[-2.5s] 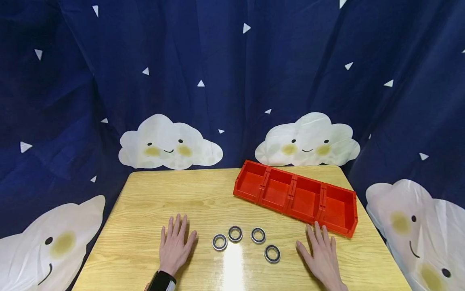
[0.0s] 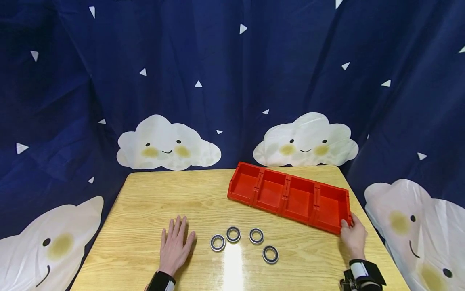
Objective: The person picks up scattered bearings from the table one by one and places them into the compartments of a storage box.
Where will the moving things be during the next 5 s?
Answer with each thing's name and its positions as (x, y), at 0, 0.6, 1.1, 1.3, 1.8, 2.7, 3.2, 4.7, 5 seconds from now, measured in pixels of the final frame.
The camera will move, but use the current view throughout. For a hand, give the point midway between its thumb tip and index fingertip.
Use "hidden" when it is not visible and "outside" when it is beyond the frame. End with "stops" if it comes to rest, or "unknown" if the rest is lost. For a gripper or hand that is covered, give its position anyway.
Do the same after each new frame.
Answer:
red four-compartment storage box: (288, 198) (270, 196) (256, 196) (252, 197) (244, 200) stops
metal ring bearing: (218, 243) (218, 243) (218, 243) (218, 243) (218, 243) (218, 243) (218, 243) (210, 235) (206, 228)
left hand: (192, 225) (191, 225) (191, 226) (192, 226) (195, 227) (214, 234) (222, 242) (215, 234) (211, 227)
right hand: (350, 216) (329, 207) (314, 202) (309, 201) (302, 200) (288, 228) (283, 232) (278, 234) (274, 233)

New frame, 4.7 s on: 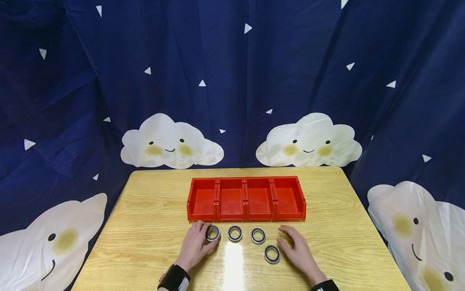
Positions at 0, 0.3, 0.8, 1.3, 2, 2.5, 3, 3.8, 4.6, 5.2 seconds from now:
metal ring bearing: (212, 234) (208, 226) (205, 216) (204, 207) (206, 197) (207, 195) (207, 198) (208, 202) stops
left hand: (217, 232) (213, 226) (209, 217) (207, 206) (208, 197) (208, 195) (208, 197) (209, 203) (209, 198) (214, 195)
right hand: (280, 233) (276, 232) (273, 232) (272, 232) (271, 231) (271, 231) (265, 232) (259, 232) (262, 231) (264, 229)

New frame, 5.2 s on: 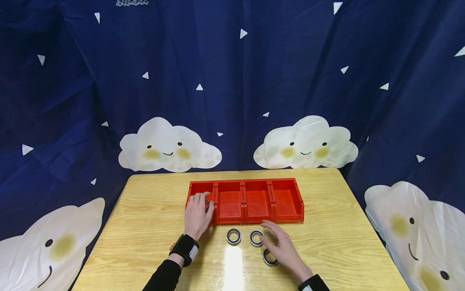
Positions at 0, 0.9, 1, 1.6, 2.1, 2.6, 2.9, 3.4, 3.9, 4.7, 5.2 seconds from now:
metal ring bearing: (234, 237) (234, 237) (234, 237) (234, 237) (234, 237) (234, 236) (234, 236) (235, 233) (233, 225) (232, 216) (232, 209)
left hand: (213, 198) (236, 235) (237, 236) (237, 239) (237, 239) (238, 238) (238, 237) (238, 234) (236, 227) (235, 216) (235, 210)

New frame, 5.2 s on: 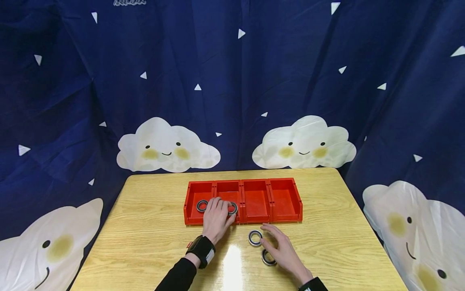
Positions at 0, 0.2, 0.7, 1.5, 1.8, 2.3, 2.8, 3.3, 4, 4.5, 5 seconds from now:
left hand: (233, 210) (233, 208) (232, 205) (232, 205) (232, 205) (232, 204) (236, 211) (232, 228) (231, 235) stops
right hand: (262, 233) (262, 234) (262, 234) (261, 235) (261, 235) (262, 235) (264, 235) (264, 237) (256, 242) stops

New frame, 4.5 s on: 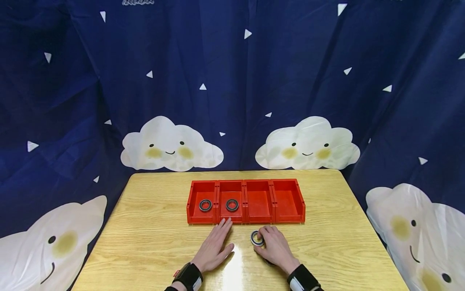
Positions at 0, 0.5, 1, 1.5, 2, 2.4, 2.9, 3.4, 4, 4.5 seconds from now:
metal ring bearing: (257, 238) (258, 238) (258, 238) (258, 238) (260, 237) (261, 233) (265, 225) (266, 216) (260, 209) (257, 203)
right hand: (259, 243) (259, 242) (259, 243) (259, 243) (261, 242) (262, 238) (266, 231) (266, 221) (261, 212) (259, 207)

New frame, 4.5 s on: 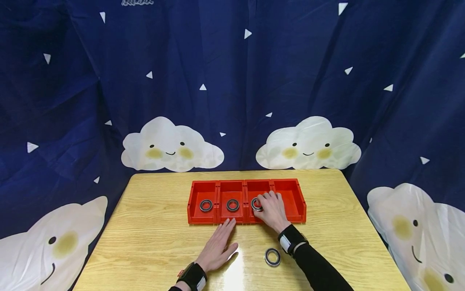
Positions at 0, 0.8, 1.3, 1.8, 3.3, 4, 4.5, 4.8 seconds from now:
right hand: (259, 207) (258, 205) (258, 203) (258, 204) (272, 251) (271, 257) stops

